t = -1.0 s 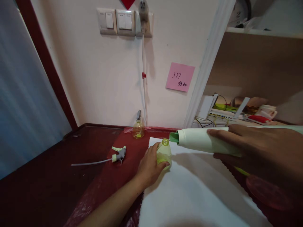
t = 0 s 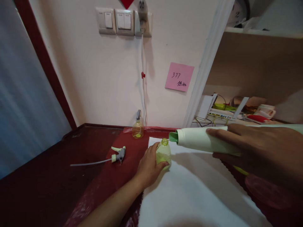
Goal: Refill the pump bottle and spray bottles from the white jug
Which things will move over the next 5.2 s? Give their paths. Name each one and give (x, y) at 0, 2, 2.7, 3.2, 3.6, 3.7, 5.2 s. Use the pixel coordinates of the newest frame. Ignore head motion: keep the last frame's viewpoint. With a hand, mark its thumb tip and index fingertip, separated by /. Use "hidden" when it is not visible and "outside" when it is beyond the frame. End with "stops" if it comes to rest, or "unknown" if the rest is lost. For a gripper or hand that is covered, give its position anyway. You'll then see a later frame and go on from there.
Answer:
white jug with green spout: (220, 141) (224, 141) (189, 132) (189, 132) (193, 133) stops
grey and green spray head with tube: (119, 154) (119, 154) (119, 154) (119, 154) (119, 154) (119, 154) (165, 94)
left hand: (165, 163)/(160, 144) (164, 161)/(159, 142) (164, 158)/(159, 141) (165, 157)/(159, 140) (164, 158)/(158, 140) (164, 160)/(157, 139) (174, 103)/(167, 99)
right hand: (219, 151)/(210, 137) (214, 147)/(212, 133) (199, 124)/(204, 119) (204, 129)/(216, 120) (164, 157)/(168, 138) (163, 154)/(164, 141) (164, 155)/(164, 143)

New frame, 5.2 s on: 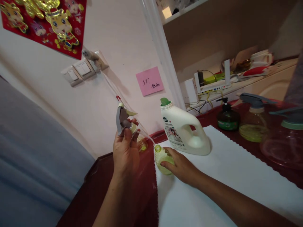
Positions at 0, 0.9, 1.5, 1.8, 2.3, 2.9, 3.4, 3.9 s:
grey and green spray head with tube: (124, 120) (150, 140) (153, 139) (154, 143) (157, 144) stops
left hand: (129, 127)/(128, 122) (154, 146)/(152, 141) (158, 146)/(157, 142) (157, 146)/(158, 142) (165, 154)/(159, 143) (166, 154)/(161, 143) (165, 154)/(161, 145) (163, 149)/(156, 144)
right hand: (163, 162)/(162, 149) (162, 162)/(160, 149) (163, 154)/(164, 139) (162, 139)/(142, 139) (158, 144)/(153, 144) (158, 147)/(152, 148) (158, 146)/(153, 147) (157, 145)/(155, 147)

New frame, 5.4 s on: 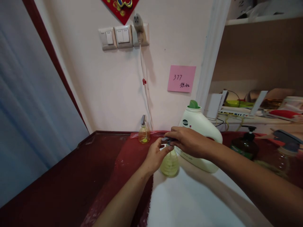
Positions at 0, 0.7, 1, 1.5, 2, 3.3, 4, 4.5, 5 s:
ribbed yellow-green spray bottle: (169, 163) (170, 163) (169, 163) (169, 162) (170, 162) (169, 163) (170, 163) (171, 159) (185, 168)
grey and green spray head with tube: (168, 141) (169, 141) (168, 141) (168, 141) (168, 141) (168, 141) (170, 139) (175, 137) (193, 145)
left hand: (173, 146)/(172, 142) (174, 147)/(173, 144) (177, 151)/(173, 139) (173, 147)/(174, 146) (175, 148)/(171, 143) (175, 149)/(171, 142) (174, 156)/(174, 147) (173, 152)/(172, 145) (182, 166)/(182, 146)
right hand: (171, 142)/(164, 140) (171, 143)/(165, 141) (172, 143)/(166, 143) (171, 143)/(164, 141) (172, 143)/(167, 143) (172, 143)/(165, 142) (174, 149)/(169, 135) unknown

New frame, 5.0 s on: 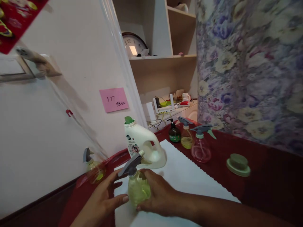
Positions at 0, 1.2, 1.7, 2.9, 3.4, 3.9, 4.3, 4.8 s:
ribbed yellow-green spray bottle: (139, 188) (169, 140) (168, 139) (171, 143) stops
grey and green spray head with tube: (132, 165) (168, 126) stops
clear yellow spray bottle: (95, 172) (95, 172) (95, 172) (95, 172) (95, 173) (94, 174) (149, 204) (171, 221)
grey and green spray head with tube: (88, 156) (88, 156) (88, 156) (88, 156) (84, 157) (79, 158) (126, 172) (141, 186)
right hand: (138, 214)/(138, 175) (166, 138)/(168, 133) (166, 139)/(168, 134) (174, 197)/(168, 195) (175, 198)/(170, 199) (174, 197)/(168, 195) (178, 226)/(163, 178) outside/(157, 191)

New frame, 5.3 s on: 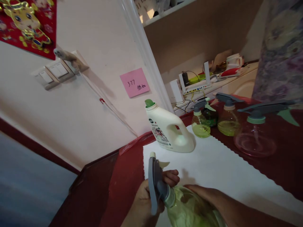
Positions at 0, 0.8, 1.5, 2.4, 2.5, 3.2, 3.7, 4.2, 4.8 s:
clear yellow spray bottle: (192, 210) (193, 207) (190, 205) (196, 202) (196, 204) (196, 202) (195, 200) (191, 202) (149, 168)
grey and green spray head with tube: (157, 184) (155, 180) (113, 180) (65, 170) (73, 162) (115, 180) (117, 177) (113, 180) (113, 180)
left hand: (159, 199)/(169, 189) (167, 203)/(166, 179) (118, 188)/(127, 171) (87, 166)/(84, 159) (97, 160)/(93, 155) (115, 188)/(116, 184) (116, 182)/(115, 175) outside/(180, 173) (157, 175)/(146, 155)
right hand: outside/(177, 188) outside/(178, 181) outside/(179, 179) outside/(185, 176) outside/(183, 177) outside/(185, 177) (213, 226)/(185, 175) (197, 226)/(178, 171) (203, 164)/(194, 148)

